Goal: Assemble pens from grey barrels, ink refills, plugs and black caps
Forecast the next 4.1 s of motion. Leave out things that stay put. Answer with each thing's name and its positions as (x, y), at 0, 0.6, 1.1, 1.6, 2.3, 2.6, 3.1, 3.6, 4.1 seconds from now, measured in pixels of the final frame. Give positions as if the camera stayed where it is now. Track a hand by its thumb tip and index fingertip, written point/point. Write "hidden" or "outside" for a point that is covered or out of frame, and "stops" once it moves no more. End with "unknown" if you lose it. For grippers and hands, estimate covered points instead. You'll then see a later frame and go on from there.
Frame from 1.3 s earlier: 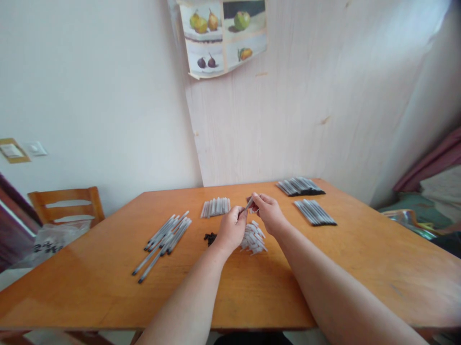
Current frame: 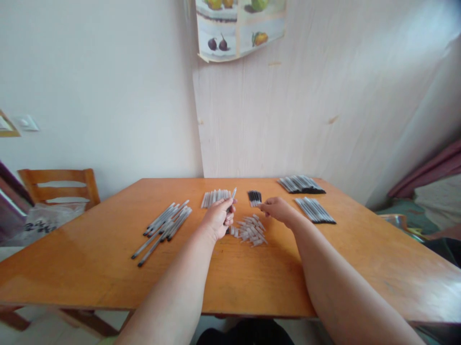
grey pen barrel: (230, 204) (225, 204) (226, 199) (225, 195) (223, 197) (223, 197) (221, 198) stops
small black pen plug: hidden (226, 219) (237, 213) (239, 206) stops
left hand: (235, 198)/(236, 202) (228, 202)/(230, 199) (229, 198)/(228, 195) (231, 197)/(229, 196) (231, 196)/(228, 198) stops
right hand: (259, 206)/(266, 213) (260, 215)/(264, 219) (236, 214)/(239, 222) (239, 208)/(241, 214) stops

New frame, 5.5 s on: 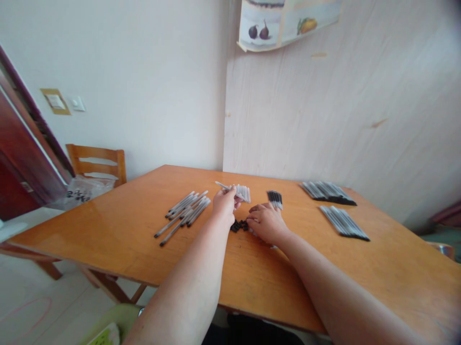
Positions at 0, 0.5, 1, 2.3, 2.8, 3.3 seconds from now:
grey pen barrel: (228, 190) (234, 193) (218, 188) (231, 191) stops
black ink refill: hidden (247, 201) (248, 198) (283, 200) stops
left hand: (237, 186)/(236, 190) (244, 188)/(242, 192) (228, 182)/(228, 189) (237, 190)/(236, 193) stops
right hand: (249, 219)/(249, 225) (254, 206)/(254, 207) (268, 206)/(266, 207) (287, 207)/(285, 208) (288, 206)/(285, 202) (289, 205)/(287, 201)

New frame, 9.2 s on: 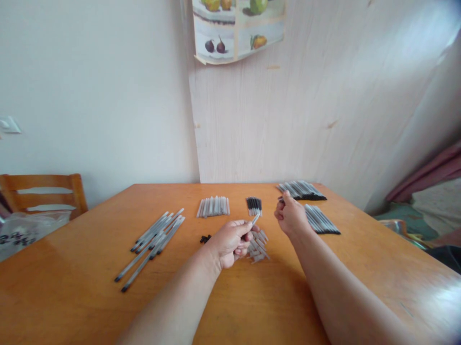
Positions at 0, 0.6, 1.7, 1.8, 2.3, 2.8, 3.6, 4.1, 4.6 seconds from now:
grey pen barrel: (249, 228) (232, 218) (228, 220) (228, 222) (228, 212) (224, 207) (221, 207) stops
clear pen cap: (281, 199) (263, 228) hidden hidden hidden hidden hidden hidden hidden
small black pen plug: hidden hidden (224, 238) (227, 242) (238, 228) (238, 219) stops
left hand: (254, 222)/(257, 228) (236, 213)/(238, 216) (233, 214)/(234, 215) (232, 213)/(233, 214) (227, 207)/(227, 205) (230, 206)/(228, 206) (227, 203)/(224, 207) (226, 203)/(223, 207) (224, 201)/(220, 208)
right hand: (281, 189)/(276, 201) (260, 229)/(271, 233) (269, 215)/(267, 215) (267, 213)/(265, 214) (238, 226)/(242, 237) (239, 221)/(240, 227) (235, 220)/(238, 223) stops

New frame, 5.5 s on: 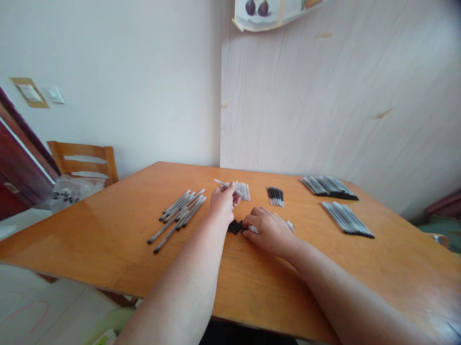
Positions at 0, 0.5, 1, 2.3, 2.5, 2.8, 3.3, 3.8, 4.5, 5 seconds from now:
grey pen barrel: (228, 187) (238, 192) (212, 185) (222, 192) (222, 192) (223, 192) (221, 187) (219, 190) (221, 191) hidden
black ink refill: hidden (250, 201) (253, 196) (283, 198) (283, 199) (282, 197) (283, 197) hidden hidden hidden
left hand: (236, 180)/(233, 188) (246, 185)/(242, 190) (218, 177)/(219, 186) (224, 185)/(225, 188) (224, 187)/(225, 188) (224, 189)/(225, 189) (224, 190)/(222, 189) (219, 196)/(218, 194) (220, 198)/(220, 194) (214, 193)/(214, 189)
right hand: (247, 233)/(245, 229) (256, 207)/(257, 208) (270, 205)/(268, 207) (290, 203)/(287, 209) (290, 203)/(288, 210) (286, 202)/(284, 209) (289, 201)/(286, 206) stops

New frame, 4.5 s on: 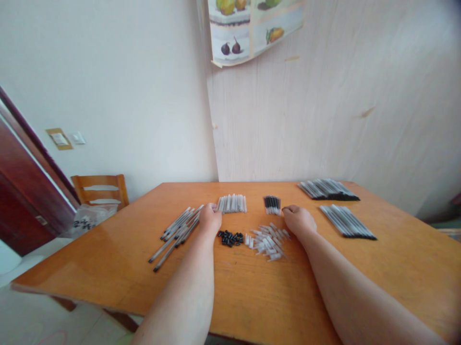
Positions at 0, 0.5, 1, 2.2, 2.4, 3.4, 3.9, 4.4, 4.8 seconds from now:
grey pen barrel: hidden hidden hidden (195, 227) (203, 214) (261, 211) (241, 205) (224, 200) (225, 202)
clear pen cap: hidden hidden hidden (205, 217) (212, 203) (272, 205) (274, 202) (247, 230) (249, 233)
left hand: (219, 212)/(218, 208) (213, 208)/(213, 204) (203, 214)/(202, 212) (190, 230)/(190, 231) (199, 219)/(200, 219) (260, 216)/(262, 218) unknown
right hand: (285, 210)/(283, 214) (285, 210)/(284, 213) (285, 210)/(284, 214) (285, 210)/(284, 213) (287, 209)/(284, 211) (275, 197)/(274, 204) (279, 200)/(278, 202) (249, 227)/(250, 225) (255, 227)/(252, 228)

